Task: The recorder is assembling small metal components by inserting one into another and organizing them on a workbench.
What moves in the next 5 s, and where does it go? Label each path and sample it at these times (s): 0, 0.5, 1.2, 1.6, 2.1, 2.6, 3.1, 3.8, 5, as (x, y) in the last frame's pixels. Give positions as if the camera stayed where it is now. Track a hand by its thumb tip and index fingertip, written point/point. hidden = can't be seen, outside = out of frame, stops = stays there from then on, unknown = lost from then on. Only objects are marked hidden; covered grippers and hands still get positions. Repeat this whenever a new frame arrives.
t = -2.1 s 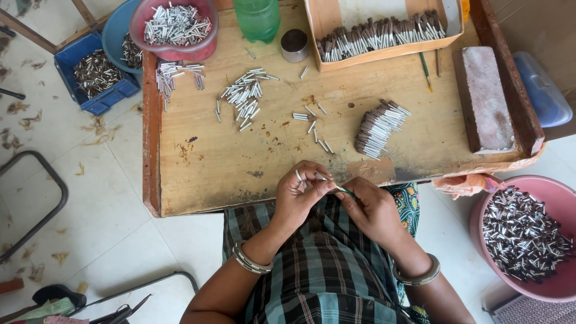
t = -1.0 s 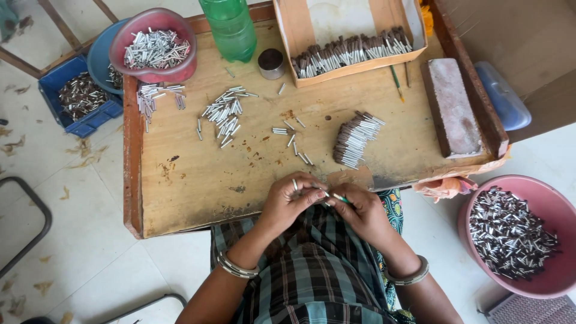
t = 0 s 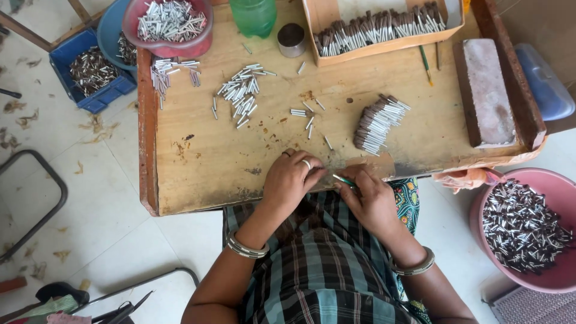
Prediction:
thin green stick tool: (346, 182) (341, 182) (348, 195) (350, 194) (376, 136) (343, 181) (340, 180) (343, 183) (357, 183)
single small silver ferrule: (324, 162) (325, 172) (341, 190) (337, 191) hidden hidden hidden hidden hidden
single small silver ferrule: (328, 142) (328, 142) (328, 142) (328, 142) (320, 145) (317, 166) (324, 169) (332, 174) hidden
left hand: (324, 171)/(317, 167) (328, 174)/(327, 171) (333, 189)/(337, 186) (330, 188)/(333, 184) (322, 147)/(317, 145) (317, 168)/(311, 163) (325, 174)/(326, 171) (329, 175)/(332, 174) (337, 177)/(337, 170)
right hand: (337, 189)/(344, 177) (343, 189)/(347, 180) (346, 199)/(350, 200) (337, 203)/(341, 199) (369, 135)/(373, 127) (338, 187)/(342, 176) (339, 187)/(344, 180) (340, 192)/(342, 187) (343, 186)/(347, 178)

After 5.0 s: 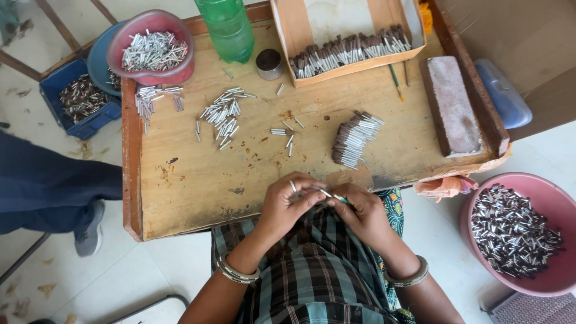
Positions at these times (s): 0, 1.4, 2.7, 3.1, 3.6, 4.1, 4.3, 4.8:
thin green stick tool: (342, 200) (322, 197) (342, 216) (352, 197) (386, 106) (375, 123) stops
bundle of metal ferrules with brown bristles: (356, 139) (356, 139) (356, 139) (356, 139) (356, 139) (365, 115) (369, 117) (373, 128)
single small silver ferrule: hidden (306, 188) (327, 209) (331, 199) hidden hidden hidden hidden
left hand: (322, 195)/(323, 188) (306, 192)/(307, 188) (319, 208)/(322, 204) (328, 193)/(333, 188) (330, 98)/(344, 80) (349, 89)/(366, 75) (364, 97)/(373, 80) (350, 161)/(379, 111)
right hand: (328, 204)/(332, 195) (325, 204)/(328, 198) (330, 219)/(334, 215) (338, 200)/(338, 196) (377, 111)/(384, 105) (383, 107)/(391, 89) (385, 109)/(388, 92) (408, 118)/(400, 101)

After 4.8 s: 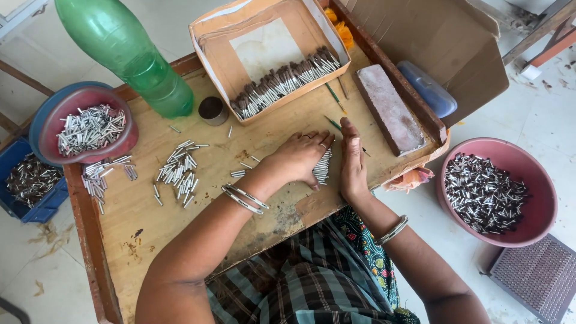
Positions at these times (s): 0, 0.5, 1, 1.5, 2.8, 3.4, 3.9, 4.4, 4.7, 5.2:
bundle of metal ferrules with brown bristles: (321, 165) (330, 178) (312, 199) (274, 205) hidden (280, 255) (278, 261) (275, 268) (273, 274) (268, 271)
left hand: (314, 189)/(330, 135) (324, 168)/(325, 166) (305, 183)/(310, 176) (307, 203)/(302, 169) (299, 262)/(293, 212) (307, 252)/(297, 226) (220, 299)/(246, 233) (272, 274)/(275, 215) (277, 256)/(274, 220) (261, 245)/(284, 205)
right hand: (356, 141)/(347, 122) (350, 157)/(345, 130) (355, 165)/(345, 148) (286, 241)/(290, 185) (282, 276)/(257, 247) (275, 311)/(252, 230) (259, 308)/(214, 233) (252, 277)/(217, 208) (236, 319)/(200, 236) (242, 298)/(206, 222)

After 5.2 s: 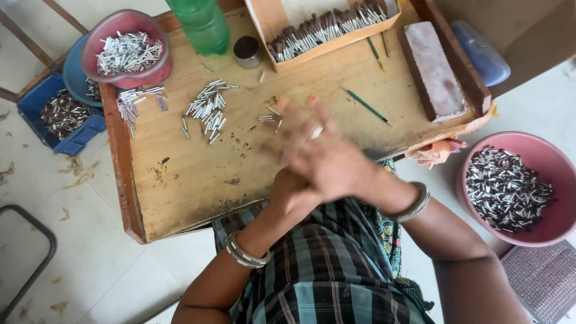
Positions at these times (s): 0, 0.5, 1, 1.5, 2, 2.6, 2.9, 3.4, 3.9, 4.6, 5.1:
bundle of metal ferrules with brown bristles: (316, 193) (314, 187) (313, 182) (312, 182) (308, 186) (313, 181) (311, 192) (307, 195) (302, 196) (313, 200) (311, 202)
left hand: (299, 184)/(321, 155) (332, 183)/(322, 146) (338, 181)/(304, 134) (333, 180)/(289, 135) (338, 179)/(292, 141) (330, 179)/(292, 141) (336, 195)/(299, 136) (332, 206)/(306, 133) (330, 208)/(299, 137) (331, 200)/(304, 148) (330, 198)/(305, 144)
right hand: (282, 222)/(257, 148) (374, 171)/(362, 101) (305, 226)/(296, 219) (309, 231)/(304, 227) (304, 235)/(304, 208) (298, 205)/(295, 194) (319, 213)/(312, 178) (326, 213)/(313, 191) (315, 213)/(311, 201) (325, 188)/(319, 179) (306, 200)/(308, 193)

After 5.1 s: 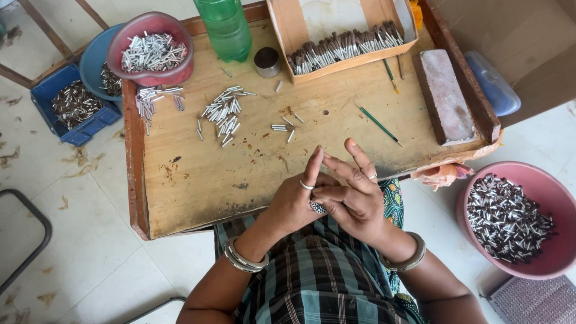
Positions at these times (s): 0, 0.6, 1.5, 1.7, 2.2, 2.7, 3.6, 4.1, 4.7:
thin green stick tool: (379, 124) (379, 124) (401, 87) (399, 87) (397, 89) (398, 87) (393, 93) stops
bundle of metal ferrules with brown bristles: (318, 205) (319, 164) (384, 36) (379, 44) (378, 40) (377, 30) (383, 26) (395, 24) (388, 32)
left hand: (336, 203)/(317, 148) (329, 171)/(323, 113) (396, 19)/(442, 14) (394, 25)/(438, 18) (393, 21)/(433, 11) outside (384, 28)/(380, 25) (386, 43)/(387, 34) (385, 24)/(390, 26)
right hand: (316, 201)/(318, 195) (367, 147)/(366, 146) (395, 118)/(392, 118) stops

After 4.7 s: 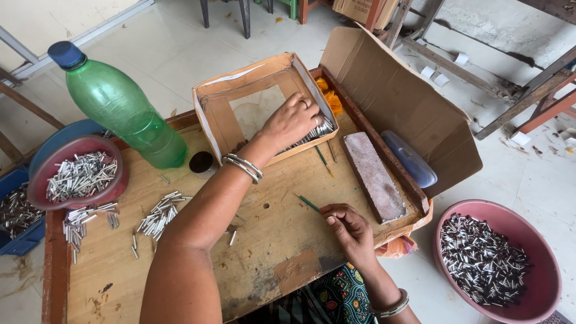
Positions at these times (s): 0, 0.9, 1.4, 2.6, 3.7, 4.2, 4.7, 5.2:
thin green stick tool: (312, 206) (307, 208) (304, 212) (304, 213) (311, 213) (310, 214) (311, 213) (308, 217)
pile of loose silver ferrules: (158, 217) (159, 231) (224, 254) (216, 263) stops
left hand: (308, 123)/(313, 123) (178, 227)/(166, 197) (242, 262)/(241, 222) (220, 221)/(208, 216) (226, 219)/(224, 214) (205, 215)/(199, 216) (255, 231)/(245, 225) (205, 233)/(206, 227)
right hand: (329, 219)/(326, 218) (315, 214)/(315, 213) (315, 218)/(312, 214) (315, 220)/(311, 216) (319, 220)/(315, 214) (319, 219)/(317, 216) (312, 218)/(315, 214) (310, 221)/(312, 218)

